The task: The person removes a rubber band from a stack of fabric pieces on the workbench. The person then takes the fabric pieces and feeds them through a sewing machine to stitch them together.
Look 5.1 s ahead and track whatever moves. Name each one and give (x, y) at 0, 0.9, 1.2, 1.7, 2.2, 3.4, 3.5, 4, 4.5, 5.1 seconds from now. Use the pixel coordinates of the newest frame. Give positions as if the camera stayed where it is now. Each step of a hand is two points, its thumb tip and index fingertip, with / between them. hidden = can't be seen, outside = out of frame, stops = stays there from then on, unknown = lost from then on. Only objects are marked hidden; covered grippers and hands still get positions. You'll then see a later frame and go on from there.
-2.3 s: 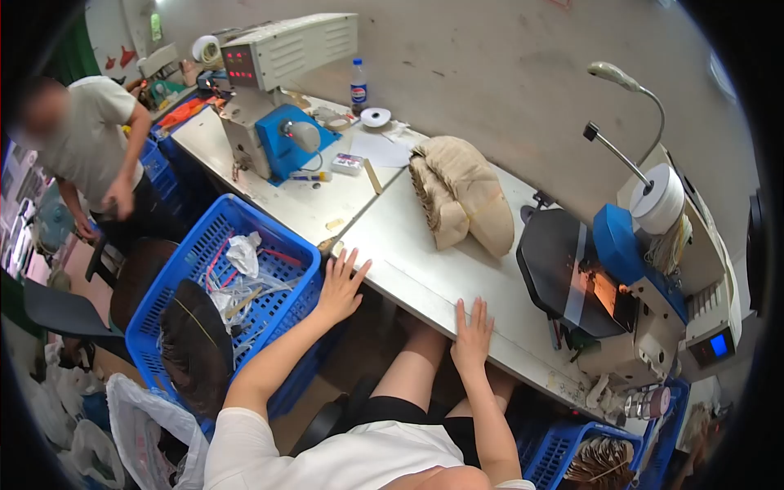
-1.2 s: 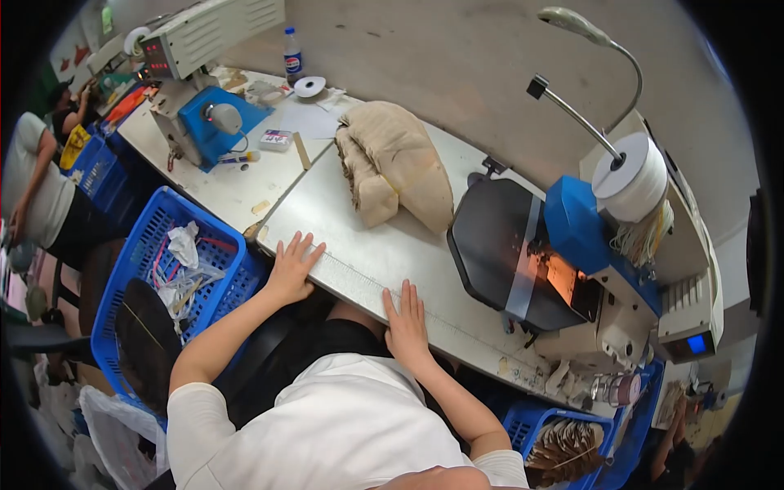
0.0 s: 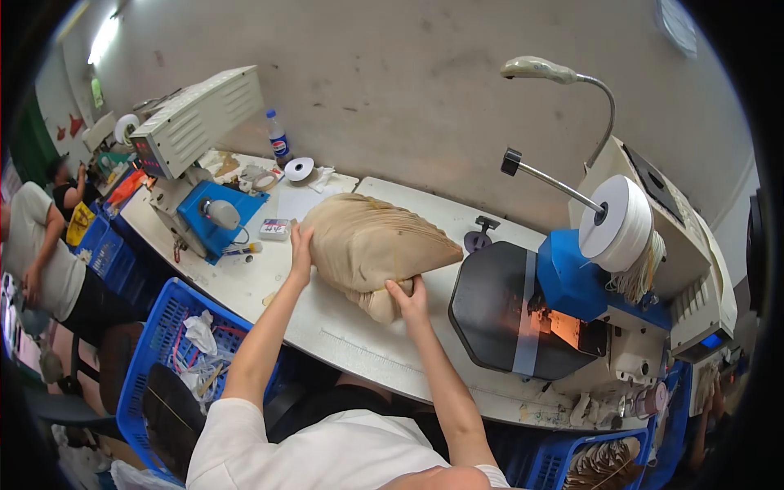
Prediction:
yellow rubber band: hidden hidden hidden hidden hidden (342, 284) (341, 282) (368, 253) (395, 240) (387, 225)
left hand: (307, 227)/(306, 221) (351, 273)/(347, 233) (370, 290)/(360, 246) (365, 275)/(355, 235) (367, 276)/(356, 235) (362, 275)/(353, 241) (360, 274)/(351, 244) (360, 274)/(355, 234) (356, 279)/(352, 243) (370, 295)/(382, 265)
right hand: (386, 282)/(402, 265) (378, 297)/(390, 273) (368, 305)/(370, 292) (368, 291)/(369, 282) (373, 299)/(375, 289) (343, 316)/(345, 307) (342, 320)/(345, 308) (371, 287)/(366, 285) (412, 270)/(405, 269) (398, 246)/(391, 241)

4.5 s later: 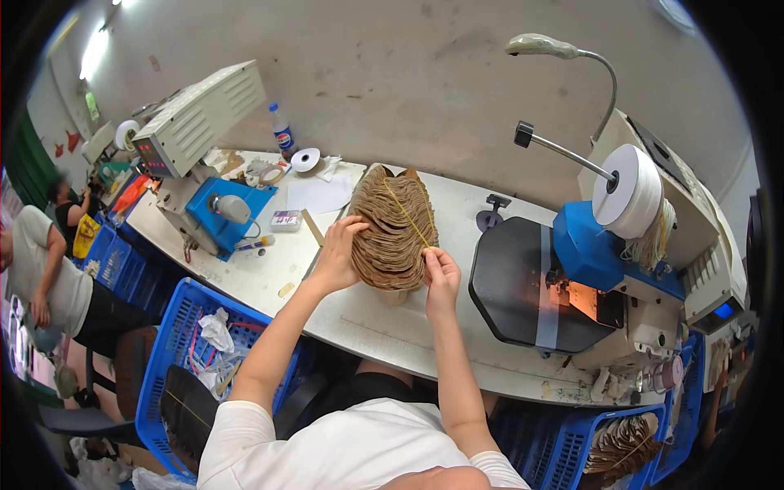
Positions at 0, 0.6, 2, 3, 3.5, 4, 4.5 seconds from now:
stack of tan fabric pieces: (392, 229) (391, 224) (387, 227) (386, 247) (392, 248) (373, 243) (377, 244)
yellow rubber band: (410, 220) (404, 205) (422, 207) (445, 188) (452, 221) (460, 274) (460, 274)
left hand: (373, 263)/(367, 226) (389, 277)/(400, 245) (372, 265)/(376, 229) (424, 258)/(411, 196) (421, 259)/(409, 199) (397, 229)/(368, 182) (408, 221)/(374, 179)
right hand: (430, 249)/(423, 248) (415, 225)/(407, 221) (425, 208)/(420, 206) (450, 179)/(449, 181) (483, 227)/(487, 230) (387, 297)/(401, 284) (411, 266)/(426, 259)

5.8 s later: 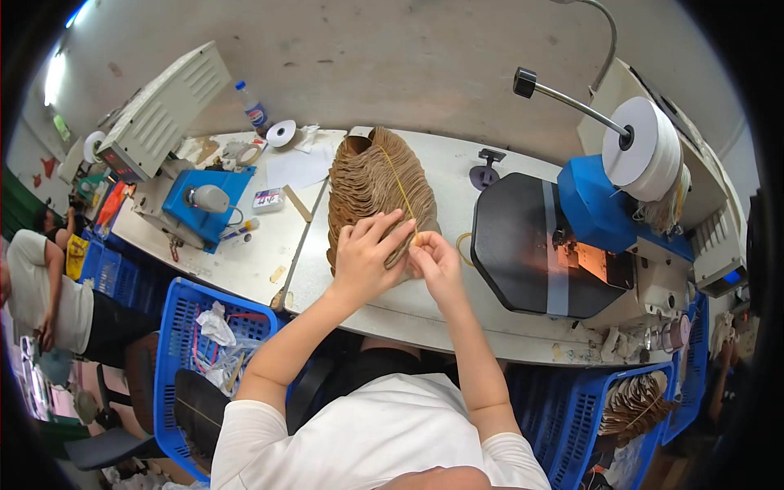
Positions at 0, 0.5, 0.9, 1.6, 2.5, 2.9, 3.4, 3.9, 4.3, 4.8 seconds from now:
stack of tan fabric pieces: (381, 200) (390, 199) (388, 199) (391, 201) (385, 218) (384, 216) (381, 222) (384, 223) (383, 220) (386, 203)
yellow rubber band: (404, 202) (406, 234) (390, 225) (339, 206) (329, 213) (314, 203) (302, 213) hidden hidden hidden
left hand: (401, 256)/(409, 220) (432, 264)/(427, 206) (429, 277)/(409, 194) (348, 150)/(350, 149) (346, 162)/(342, 168) (324, 172)/(331, 195) (309, 188)/(307, 202) (338, 163)/(349, 169) (296, 182)/(312, 186) (376, 254)/(385, 223)
right hand: (411, 247)/(408, 246) (415, 291)/(409, 268) (428, 310)/(425, 272) (426, 269)/(415, 229) (358, 207)/(362, 178) (367, 205)/(372, 183) (375, 210)/(371, 184) (386, 213)/(383, 185) (383, 201)/(384, 174) (378, 248)/(385, 209)

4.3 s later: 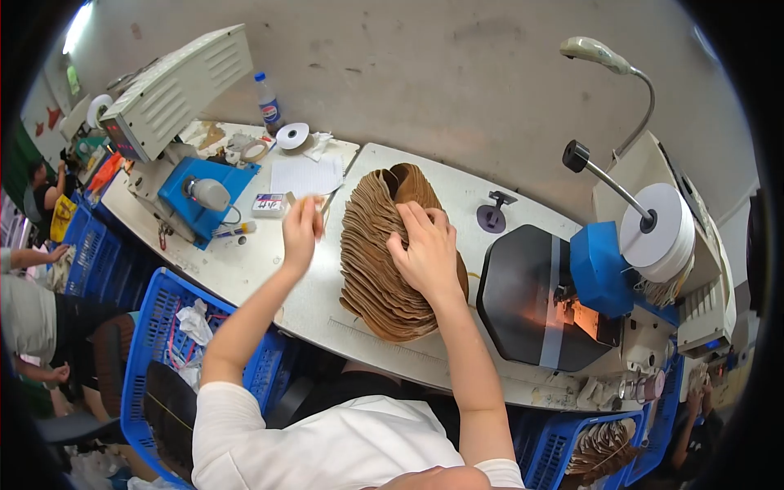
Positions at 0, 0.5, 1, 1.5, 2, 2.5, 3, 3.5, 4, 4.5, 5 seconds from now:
stack of tan fabric pieces: (394, 254) (401, 238) (396, 203) (395, 206) (394, 208) (394, 215) (404, 221) stops
yellow rubber band: (473, 277) (473, 277) (473, 277) (473, 277) (473, 277) (473, 277) (473, 277) (473, 277) (473, 277) (574, 417) (683, 307)
yellow rubber band: hidden hidden hidden hidden hidden hidden hidden (435, 329) (463, 329) (555, 394) (675, 302)
left hand: (309, 198)/(324, 204) (381, 286)/(398, 260) (365, 240)/(373, 211) (363, 234)/(353, 203) (372, 232)/(354, 190) (371, 236)/(356, 218) (350, 242)/(336, 236) (433, 340)/(436, 329) (423, 348)/(430, 342) stops
right hand: (398, 236)/(403, 208) (393, 289)/(410, 254) (397, 248)/(431, 210) (394, 256)/(430, 216) (391, 258)/(433, 229) (399, 260)/(431, 240) (425, 303)/(452, 279) (441, 334)/(441, 325) (477, 331)/(478, 326) (576, 396)/(575, 387) (695, 283)/(696, 273)

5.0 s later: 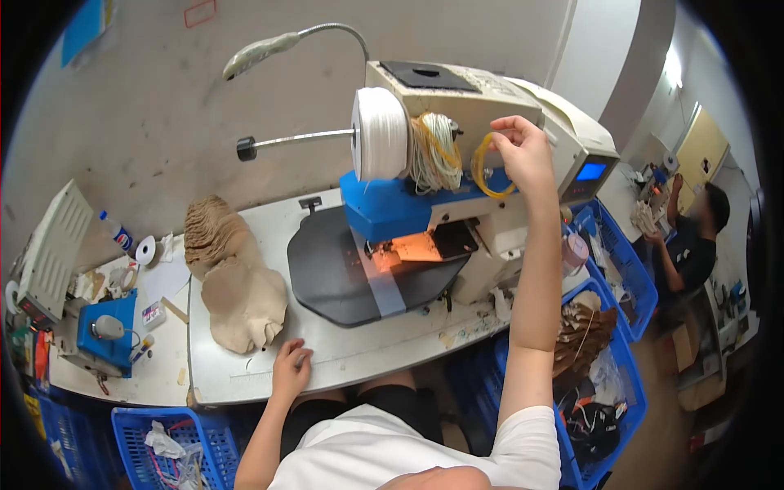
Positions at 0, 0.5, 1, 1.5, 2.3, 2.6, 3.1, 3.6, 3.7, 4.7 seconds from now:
yellow rubber band: (489, 168) (444, 148) (439, 138) stops
yellow rubber band: (491, 170) (449, 153) (440, 140) stops
single beige fabric piece: (244, 305) (244, 305) (244, 305) (244, 305) (244, 305) (244, 305) (244, 301) (247, 295) (269, 304) (340, 303)
left hand: (307, 359)/(309, 354) (307, 360)/(309, 354) (311, 365)/(313, 358) (332, 375)/(313, 341) (331, 377)/(314, 345) (327, 378)/(314, 349) (253, 331)/(250, 324) (238, 313)/(238, 307) (280, 330)/(285, 317) (375, 309)/(370, 274)
right hand: (495, 137)/(493, 129) (423, 99)/(425, 96) (420, 78)/(421, 71) (339, 347)/(345, 257) (436, 351)/(428, 336) (375, 385)/(360, 387) (288, 352)/(268, 342) (290, 325)/(280, 314) (310, 300)/(302, 303) (383, 273)/(383, 264)

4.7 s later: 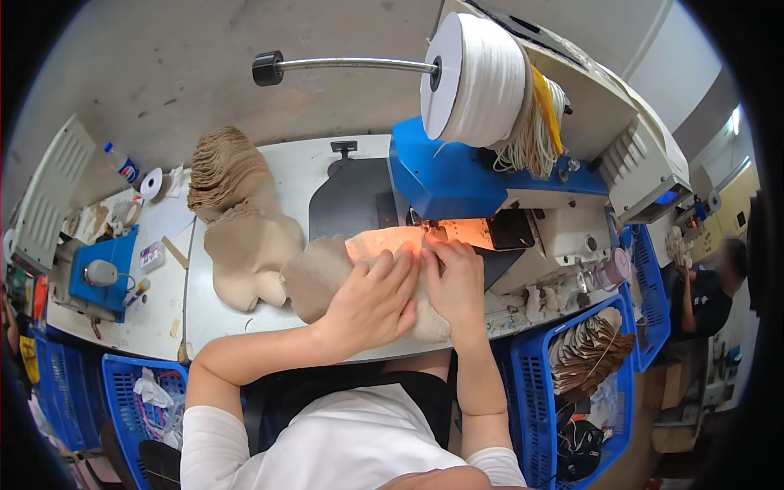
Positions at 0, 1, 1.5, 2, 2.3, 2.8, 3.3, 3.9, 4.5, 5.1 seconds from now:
single beige fabric piece: (365, 277) (358, 264) (355, 253) (347, 234) (345, 231) (385, 271) (400, 293) (409, 300) (420, 293) (417, 280)
left hand: (409, 299)/(412, 256) (397, 277)/(409, 254) (389, 261)/(401, 248) (373, 236)/(404, 224) (370, 226)/(399, 213) (380, 279)/(373, 251) (402, 288)/(421, 262) (406, 273)/(416, 246) (406, 262)/(416, 231) (402, 248)/(406, 230)
right hand: (426, 254)/(426, 242) (428, 243)/(431, 231) (424, 249)/(424, 240) (424, 255)/(420, 233) (422, 253)/(420, 232) (426, 270)/(426, 258) (444, 263)/(452, 260) (431, 255)/(430, 245) (435, 242)/(434, 231) (459, 235)/(447, 227)

